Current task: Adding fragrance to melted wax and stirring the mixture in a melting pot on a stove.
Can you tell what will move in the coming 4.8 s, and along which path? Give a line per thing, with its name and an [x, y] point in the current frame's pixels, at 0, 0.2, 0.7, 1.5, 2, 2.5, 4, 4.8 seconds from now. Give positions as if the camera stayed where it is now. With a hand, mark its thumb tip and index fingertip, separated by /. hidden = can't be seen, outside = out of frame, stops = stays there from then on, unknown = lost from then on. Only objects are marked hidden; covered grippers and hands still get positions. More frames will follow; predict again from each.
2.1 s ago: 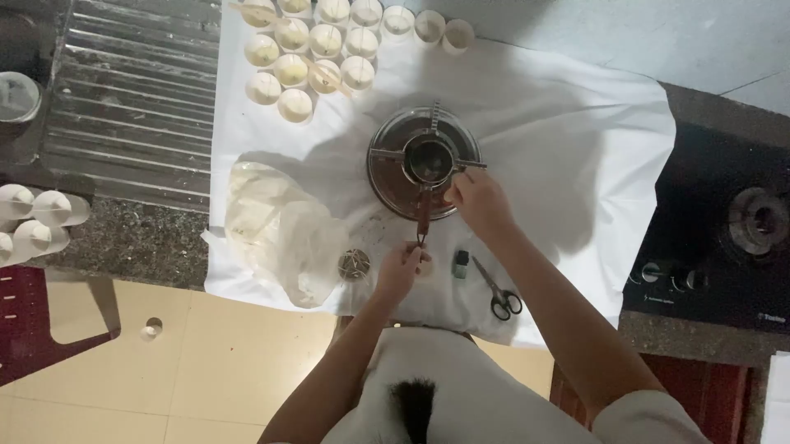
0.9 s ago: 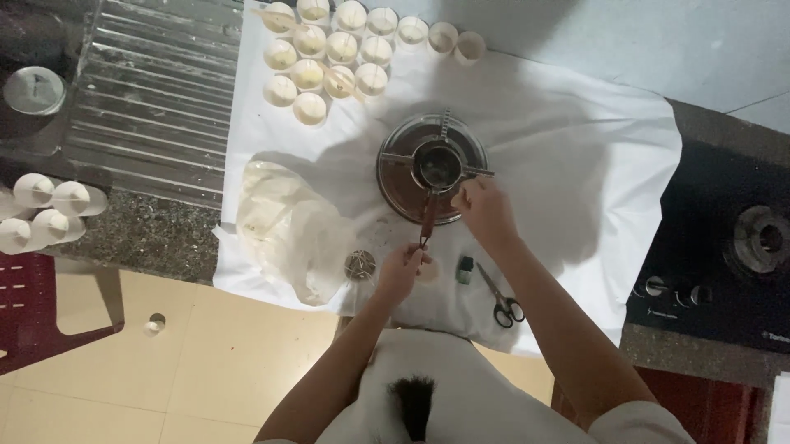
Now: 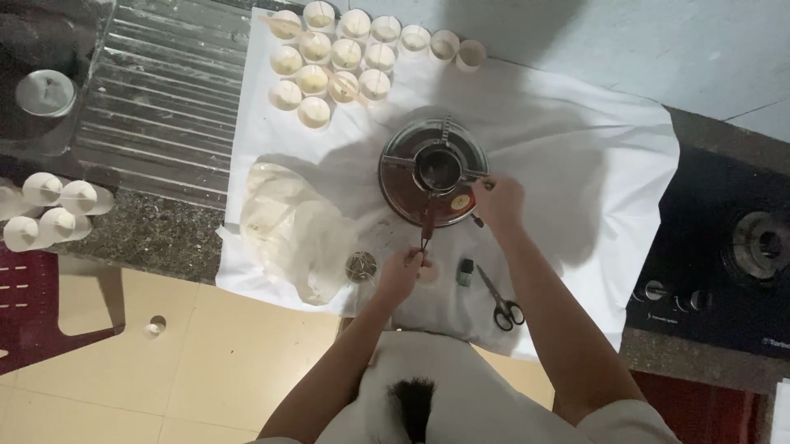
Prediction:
right hand: [481, 183]/[479, 195] [488, 178]/[482, 184] [487, 184]/[487, 185] [485, 179]/[486, 180] [488, 177]/[491, 177] [477, 181]/[477, 182] [476, 180]/[476, 182] [477, 176]/[483, 177]

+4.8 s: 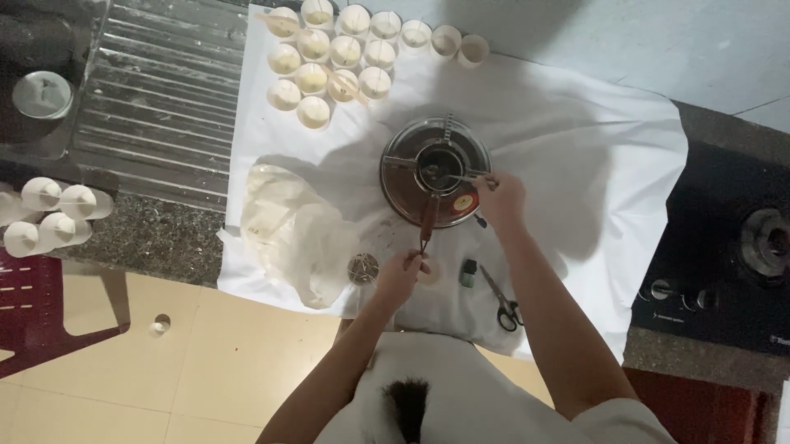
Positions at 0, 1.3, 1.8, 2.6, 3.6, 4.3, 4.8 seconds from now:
right hand: [479, 177]/[485, 179] [486, 173]/[486, 174] [486, 174]/[487, 176] [481, 179]/[482, 184] [472, 191]/[476, 196] [480, 193]/[479, 197] [466, 192]/[468, 193]

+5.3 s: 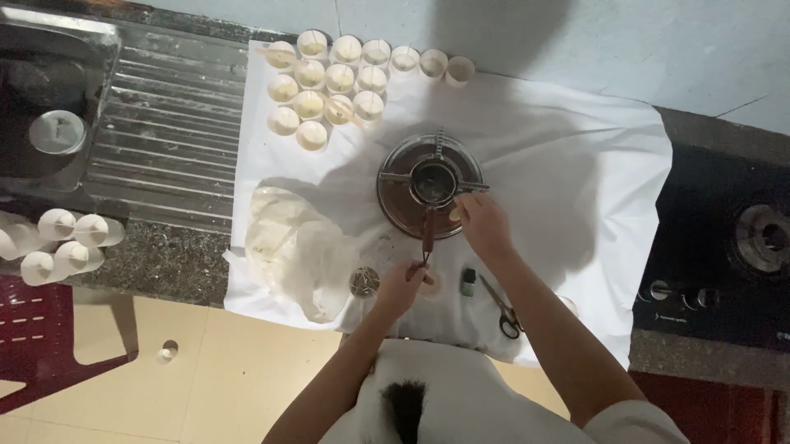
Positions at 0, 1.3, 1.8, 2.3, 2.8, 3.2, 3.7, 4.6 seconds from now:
left hand: [422, 270]/[426, 265] [422, 274]/[425, 268] [424, 271]/[418, 264] [411, 268]/[405, 256] [422, 253]/[424, 255] [428, 256]/[432, 257] [427, 266]/[428, 264] [425, 267]/[426, 265]
right hand: [458, 203]/[461, 204] [464, 195]/[464, 202] [471, 198]/[474, 204] [469, 210]/[476, 214] [467, 216]/[471, 216] [469, 206]/[469, 203] [465, 211]/[467, 206] [474, 200]/[473, 210]

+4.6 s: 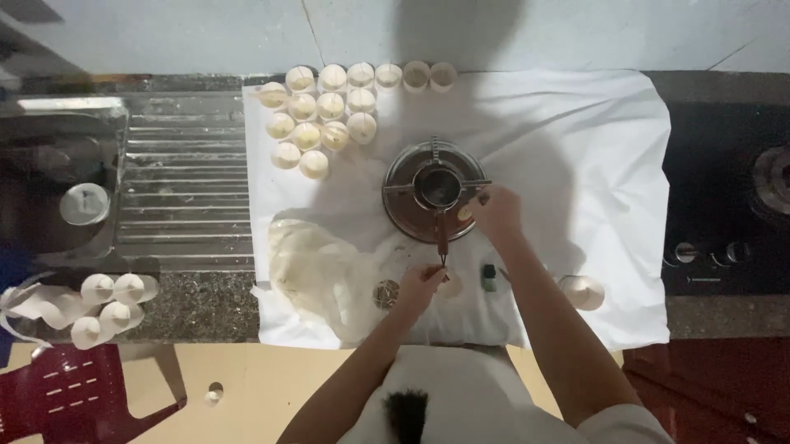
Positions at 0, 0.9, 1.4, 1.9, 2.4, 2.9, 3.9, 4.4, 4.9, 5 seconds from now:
right hand: [479, 198]/[480, 207] [477, 206]/[474, 210] [473, 200]/[472, 203] [477, 192]/[476, 192] [480, 185]/[479, 186] [483, 189]/[485, 190] [480, 196]/[483, 198] [479, 190]/[483, 196] [477, 188]/[479, 191] [473, 197]/[475, 198]

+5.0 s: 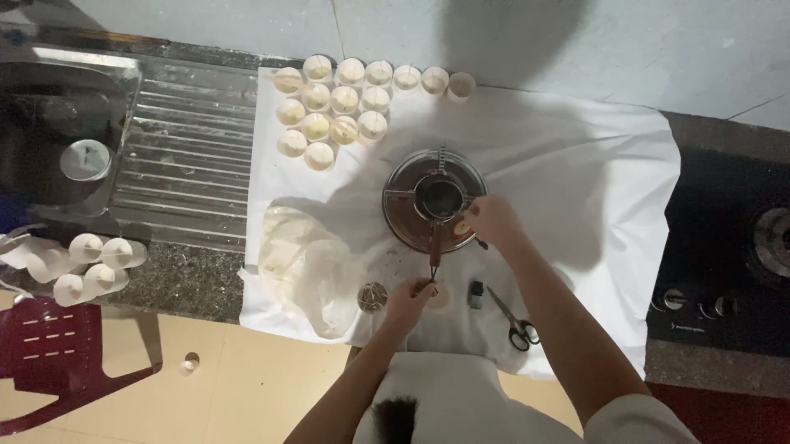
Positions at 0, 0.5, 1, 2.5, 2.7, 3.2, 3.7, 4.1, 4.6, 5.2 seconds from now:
right hand: [469, 212]/[471, 213] [469, 213]/[473, 218] [466, 214]/[467, 213] [474, 211]/[475, 222] [473, 211]/[475, 219] [477, 205]/[480, 210] [477, 205]/[482, 205] [482, 203]/[483, 207] [478, 209]/[478, 218] [474, 202]/[475, 207]

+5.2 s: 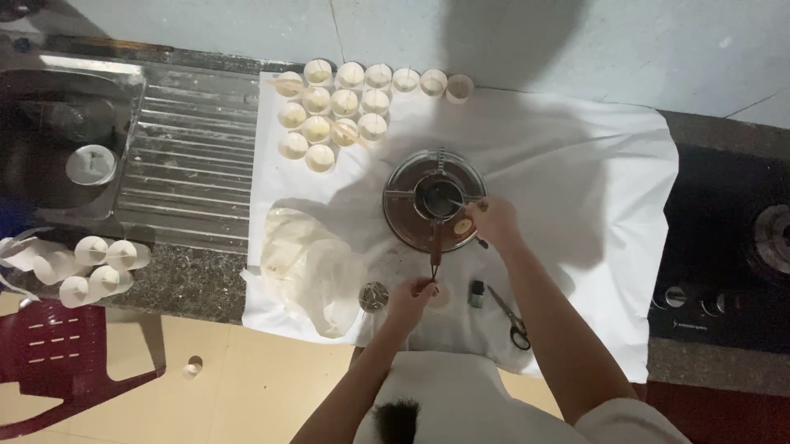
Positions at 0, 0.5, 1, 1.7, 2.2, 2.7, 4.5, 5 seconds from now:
right hand: [474, 201]/[475, 206] [476, 210]/[475, 221] [468, 215]/[473, 226] [470, 205]/[472, 209] [469, 208]/[472, 215] [472, 207]/[475, 216] [471, 202]/[481, 205] [476, 192]/[483, 197]

